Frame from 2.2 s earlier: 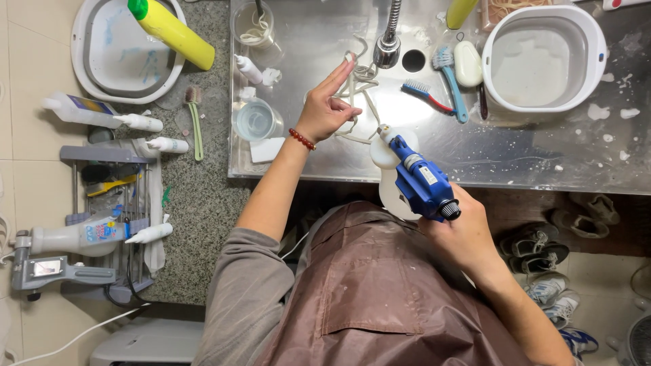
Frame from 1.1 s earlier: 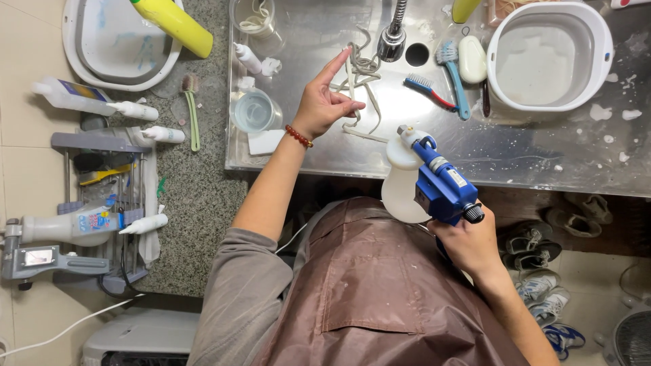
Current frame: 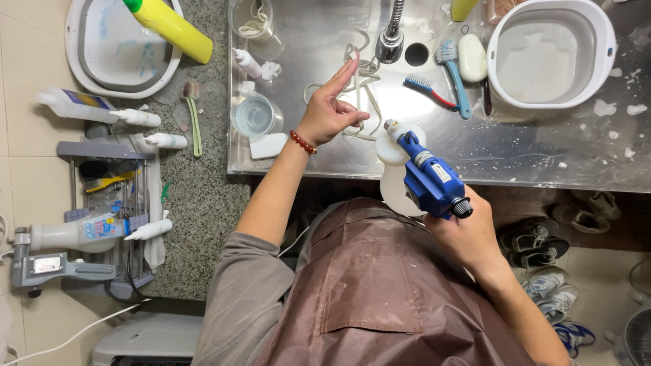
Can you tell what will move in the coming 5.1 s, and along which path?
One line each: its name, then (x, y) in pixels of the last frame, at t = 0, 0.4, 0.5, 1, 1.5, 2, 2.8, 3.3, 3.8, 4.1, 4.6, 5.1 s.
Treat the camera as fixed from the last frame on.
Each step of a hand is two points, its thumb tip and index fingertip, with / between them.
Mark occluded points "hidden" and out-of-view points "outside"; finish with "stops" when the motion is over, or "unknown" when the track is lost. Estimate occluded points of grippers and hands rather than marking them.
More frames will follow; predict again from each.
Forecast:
blue spray gun with white bottle: (426, 180) (433, 182) (435, 183) (439, 187) (436, 183) (435, 182) (440, 183) (437, 183) (434, 184) (434, 184) (428, 184) (417, 184)
off-white shoelace: (358, 95) (356, 94) (355, 96) (349, 99) (345, 98) (343, 99) (345, 98) (348, 103) (343, 105) (344, 107) (349, 103) (347, 94)
left hand: (364, 116)/(358, 58) (354, 110)/(348, 56) (349, 107)/(346, 55) (343, 98)/(346, 75) (345, 108)/(344, 88) (338, 106)/(342, 87) (351, 114)/(346, 79) (353, 117)/(350, 90) (337, 108)/(334, 94) (346, 112)/(347, 95) (354, 121)/(354, 69) (346, 104)/(350, 54)
right hand: (429, 217)/(432, 194) (431, 218)/(439, 199) (432, 220)/(441, 201) (434, 224)/(438, 213) (432, 221)/(435, 212) (433, 220)/(435, 209) (434, 222)/(438, 216) (431, 222)/(435, 212) (431, 222)/(434, 213) (430, 222)/(433, 214) (432, 222)/(433, 193) (426, 221)/(426, 197)

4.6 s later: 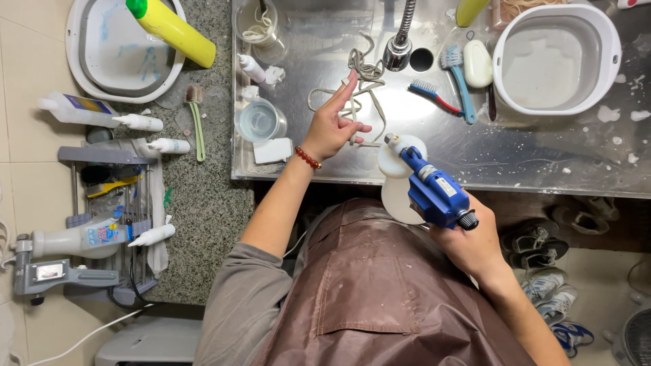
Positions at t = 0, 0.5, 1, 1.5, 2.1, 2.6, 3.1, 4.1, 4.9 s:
blue spray gun with white bottle: (430, 190) (420, 191) (415, 190) (417, 187) (417, 186) (419, 184) (426, 183) stops
left hand: (356, 126)/(356, 75) (348, 108)/(353, 59) (352, 112)/(356, 63) (352, 114)/(356, 64) (352, 116)/(357, 65) (352, 118)/(356, 68) (353, 119)/(352, 71) (350, 107)/(355, 90) (355, 121)/(348, 77)

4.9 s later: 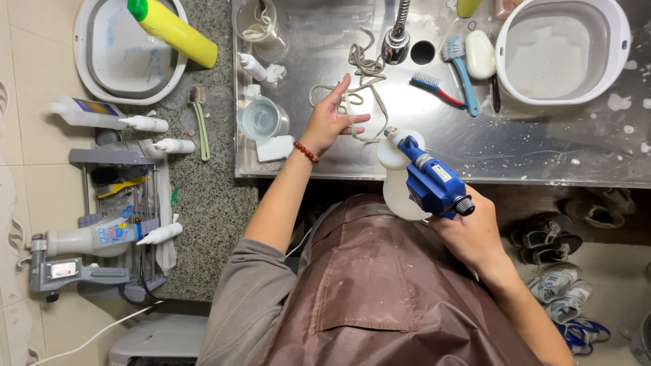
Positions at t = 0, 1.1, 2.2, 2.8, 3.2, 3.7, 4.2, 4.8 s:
blue spray gun with white bottle: (428, 181) (420, 182) (438, 184) (437, 186) (442, 186) (444, 185) (418, 188) (410, 189)
left hand: (353, 118)/(346, 74) (353, 125)/(349, 73) (337, 101)/(343, 96) (341, 124)/(332, 107) (340, 137)/(338, 127) (351, 141)/(347, 114) (360, 142)/(356, 96) (349, 129)/(341, 80)
right hand: (433, 220)/(435, 198) (429, 220)/(427, 192) (441, 220)/(447, 204) (441, 220)/(447, 204) (442, 219)/(450, 207) (443, 221)/(447, 207) (430, 222)/(432, 205) (424, 221)/(424, 201)

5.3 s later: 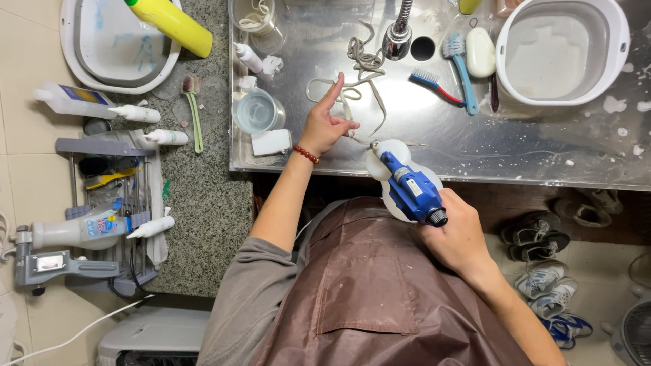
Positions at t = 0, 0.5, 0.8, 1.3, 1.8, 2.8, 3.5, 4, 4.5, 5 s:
blue spray gun with white bottle: (409, 188) (411, 188) (411, 186) (411, 186) (411, 186) (418, 190) (420, 188) (419, 190) (420, 189) (459, 187)
left hand: (348, 123)/(340, 74) (350, 126)/(342, 76) (350, 128)/(343, 77) (347, 129)/(342, 78) (351, 133)/(345, 81) (358, 129)/(357, 75) (356, 132)/(357, 78) (354, 134)/(357, 81) (354, 133)/(354, 80) (357, 131)/(350, 74)
right hand: (421, 222)/(422, 201) (423, 220)/(424, 203) (424, 219)/(424, 202) (425, 219)/(424, 201) (424, 221)/(425, 201) (433, 227)/(432, 209) (431, 224)/(432, 207) (434, 225)/(433, 208) (433, 226)/(432, 206) (455, 225)/(461, 212)

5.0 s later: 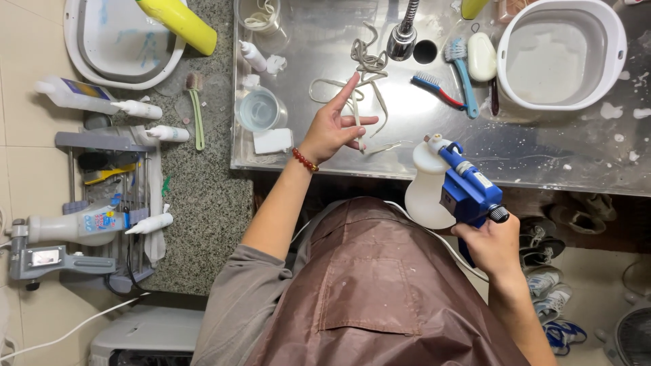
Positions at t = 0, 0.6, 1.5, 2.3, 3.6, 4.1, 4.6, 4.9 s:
blue spray gun with white bottle: (461, 188) (448, 192) (428, 184) (428, 183) (460, 189) (461, 191) (457, 190) (456, 190)
left hand: (361, 130)/(355, 74) (348, 114)/(353, 84) (359, 122)/(363, 65) (359, 123)/(365, 66) (354, 107)/(361, 86) (353, 108)/(358, 88) (356, 122)/(356, 94) (347, 113)/(352, 97)
right hand: (455, 226)/(462, 214) (449, 229)/(455, 212) (439, 220)/(440, 201) (439, 220)/(440, 200) (457, 226)/(461, 215) (458, 228)/(461, 215) (454, 229)/(458, 213) (453, 229)/(456, 212)

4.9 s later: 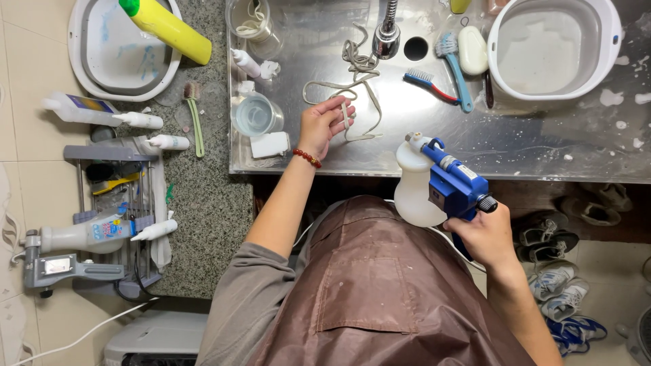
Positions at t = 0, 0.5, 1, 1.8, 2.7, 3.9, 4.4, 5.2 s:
blue spray gun with white bottle: (450, 182) (449, 180) (414, 175) (410, 170) (410, 164) (416, 169) (415, 166) (424, 170)
left hand: (339, 111)/(343, 95) (347, 123)/(340, 76) (350, 118)/(345, 67) (354, 120)/(345, 68) (355, 126)/(346, 74) (346, 126)/(340, 75) (348, 130)/(346, 79) (346, 130)/(342, 81)
right hand: (448, 222)/(450, 204) (447, 220)/(448, 201) (428, 212)/(428, 187) (425, 207)/(426, 186) (426, 203)/(425, 184) (430, 208)/(432, 189) (429, 205)/(430, 185) (434, 209)/(436, 186)

